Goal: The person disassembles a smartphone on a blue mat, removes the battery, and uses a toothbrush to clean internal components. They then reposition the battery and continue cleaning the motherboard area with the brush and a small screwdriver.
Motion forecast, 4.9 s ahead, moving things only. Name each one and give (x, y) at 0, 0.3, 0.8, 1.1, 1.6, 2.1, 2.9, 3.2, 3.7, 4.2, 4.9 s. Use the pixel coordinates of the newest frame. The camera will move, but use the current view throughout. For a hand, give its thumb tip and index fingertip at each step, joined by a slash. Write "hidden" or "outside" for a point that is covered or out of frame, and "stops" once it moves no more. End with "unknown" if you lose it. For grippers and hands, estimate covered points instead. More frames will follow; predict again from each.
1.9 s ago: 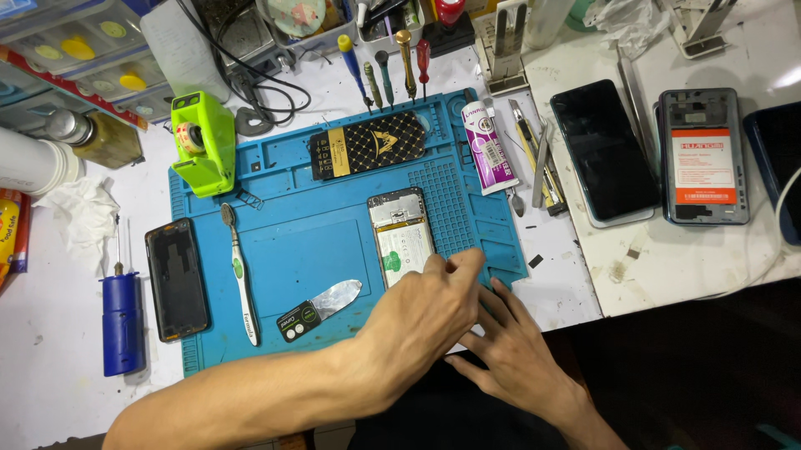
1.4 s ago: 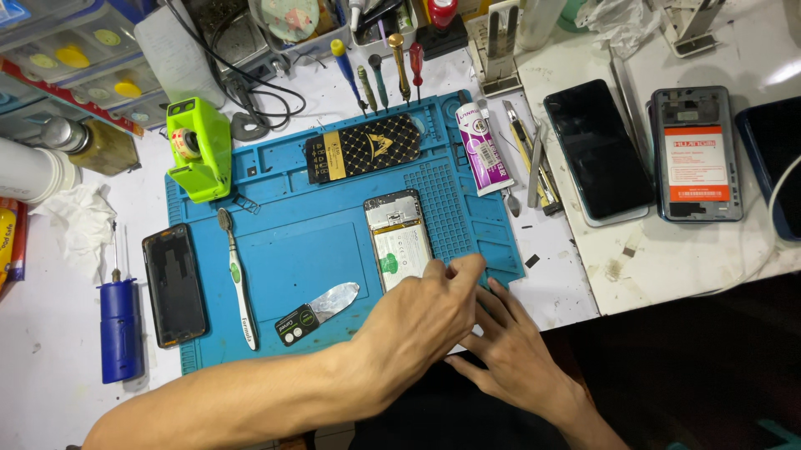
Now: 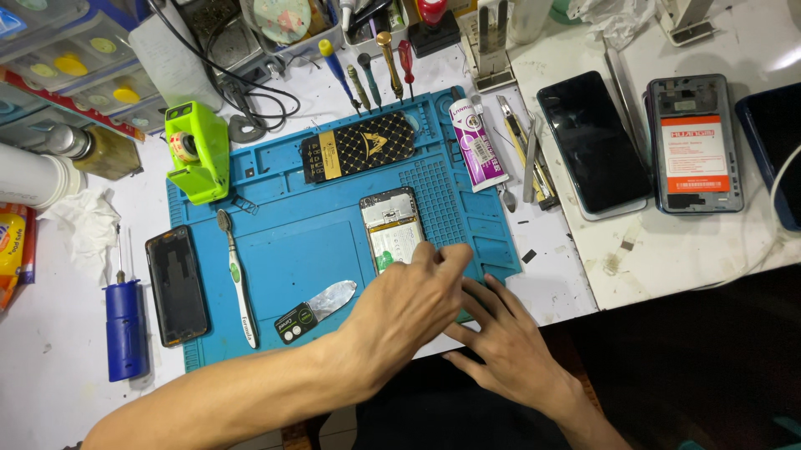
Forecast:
small silver precision screwdriver: hidden hidden (393, 312) (379, 322) (379, 327) (376, 325) (386, 310) (378, 310) (381, 309) (386, 309) (385, 320)
left hand: (431, 281)/(426, 287) (415, 282)/(422, 274) (389, 319)/(384, 308) (378, 328)/(368, 323) (367, 327)/(355, 342) (374, 337)/(364, 332) (378, 315)/(380, 328) (366, 309)/(380, 337) (368, 300)/(383, 337) (373, 303)/(390, 340) (374, 305)/(386, 348)
right hand: (445, 352)/(440, 320) (444, 348)/(428, 309) (431, 323)/(433, 303) (416, 323)/(419, 308) (406, 329)/(410, 310) (418, 308)/(412, 302) (418, 288)/(416, 285) (411, 288)/(411, 283) (403, 296)/(407, 286) (416, 282)/(411, 279) (418, 285)/(410, 287)

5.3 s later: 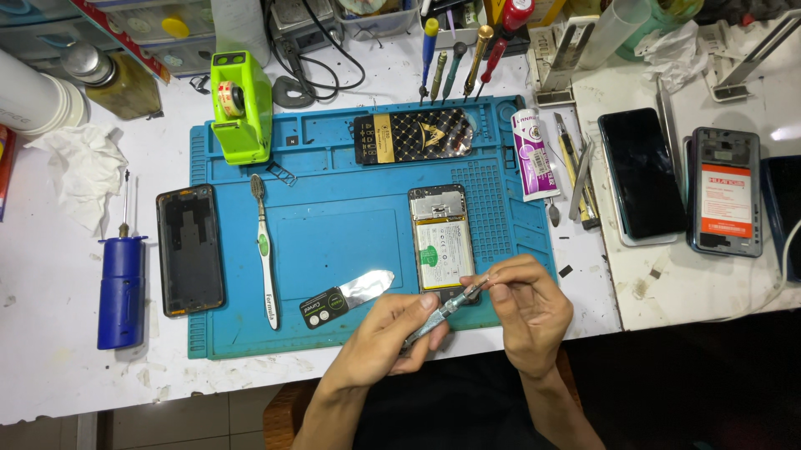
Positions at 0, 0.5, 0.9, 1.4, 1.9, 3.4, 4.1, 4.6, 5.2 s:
small silver precision screwdriver: (441, 315) (431, 316) (437, 316) (445, 308) (444, 302) (443, 299) (421, 316) (436, 326) (442, 321)
left hand: (434, 299)/(435, 348) (438, 317)/(435, 313) (441, 318)/(435, 319) (447, 314)/(437, 308) (442, 311)/(432, 306) (434, 291)/(430, 316) (436, 313)/(434, 310) (453, 326)/(446, 318) (452, 327)/(422, 332)
right hand: (495, 283)/(489, 284) (503, 285)/(499, 287) (503, 288)/(498, 290) (494, 279)/(493, 281) (490, 274)/(488, 276) (465, 281)/(467, 283) (488, 291)/(489, 291) (483, 313)/(488, 309) (472, 311)/(477, 309)

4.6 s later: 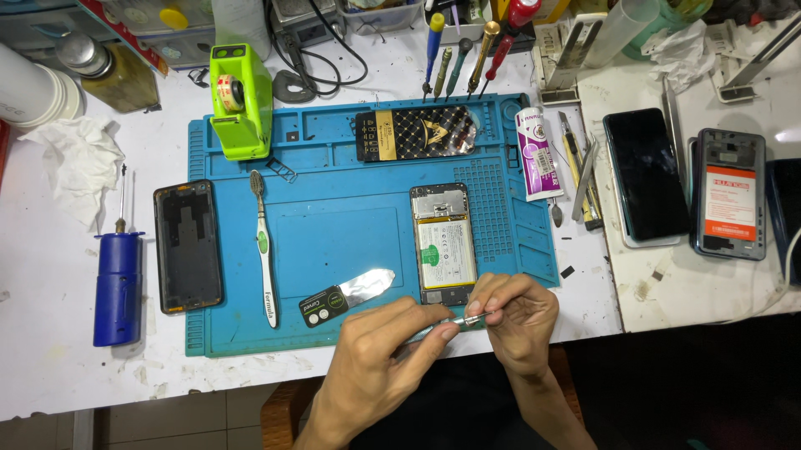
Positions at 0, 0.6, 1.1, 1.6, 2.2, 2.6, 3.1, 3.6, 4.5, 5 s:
small silver precision screwdriver: (438, 328) (443, 322) hidden hidden hidden hidden hidden hidden hidden (413, 309)
left hand: (455, 328)/(448, 319) (454, 329)/(423, 333) (414, 322)/(414, 324) (423, 313)/(419, 317) (432, 306)/(444, 299) (448, 303)/(457, 303) (449, 318)/(465, 310) (445, 304)/(455, 300) (461, 317)/(421, 301) (409, 321)/(396, 311)
right hand: (485, 315)/(490, 311) (474, 312)/(479, 310) (480, 300)/(484, 277) (484, 299)/(484, 285) (491, 300)/(487, 287) (494, 299)/(492, 287) (496, 299)/(493, 285) (496, 297)/(492, 287) (493, 302)/(490, 286) (489, 302)/(488, 284)

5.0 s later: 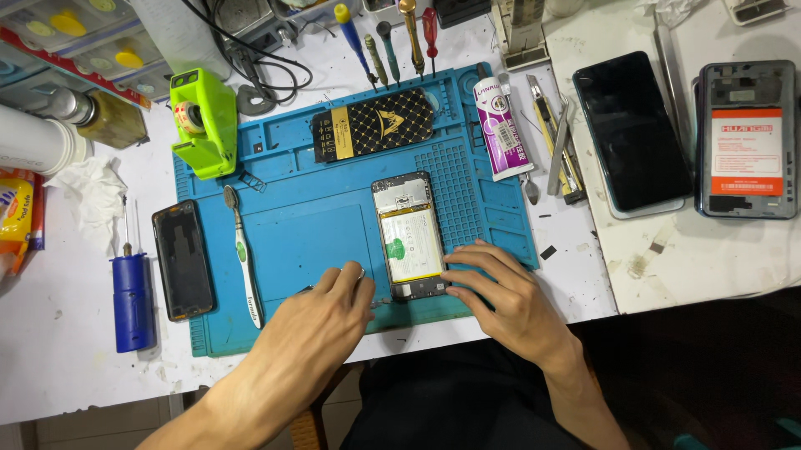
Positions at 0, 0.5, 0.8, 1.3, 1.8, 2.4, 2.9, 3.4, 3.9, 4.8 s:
small silver precision screwdriver: (373, 304) hidden hidden hidden hidden (328, 227) (315, 235) stops
left hand: (369, 316)/(355, 308) (353, 321)/(369, 311) (356, 317)/(369, 307) (383, 299)/(390, 306) (415, 305)/(417, 296) (321, 239)/(305, 248) (284, 261)/(275, 246) (405, 361)/(401, 336) (379, 349)/(380, 323) (341, 341)/(346, 324)
right hand: (449, 291)/(445, 274) (449, 291)/(445, 275) (449, 290)/(445, 274) (450, 290)/(444, 275) (457, 283)/(446, 274) (443, 322)/(434, 306) (456, 371)/(455, 363) (563, 362)/(560, 366) (468, 295)/(473, 256) (435, 302)/(433, 265)

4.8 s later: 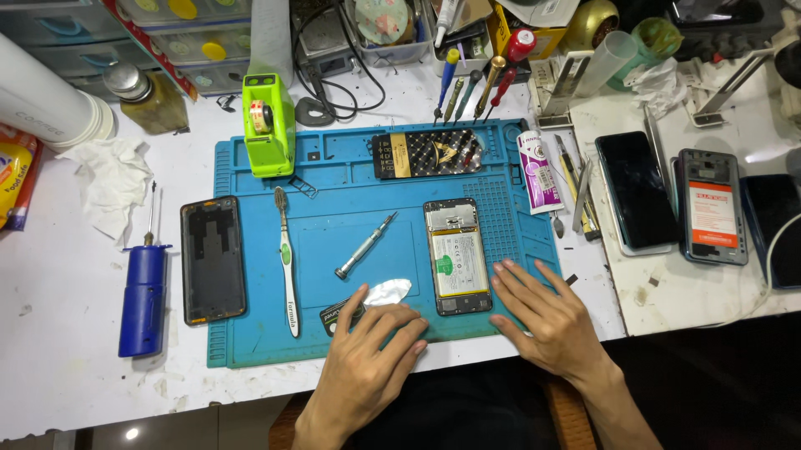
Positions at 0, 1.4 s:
left hand: (423, 340)/(425, 325) (352, 310)/(382, 288)
right hand: (489, 315)/(491, 280) (474, 309)/(480, 310)

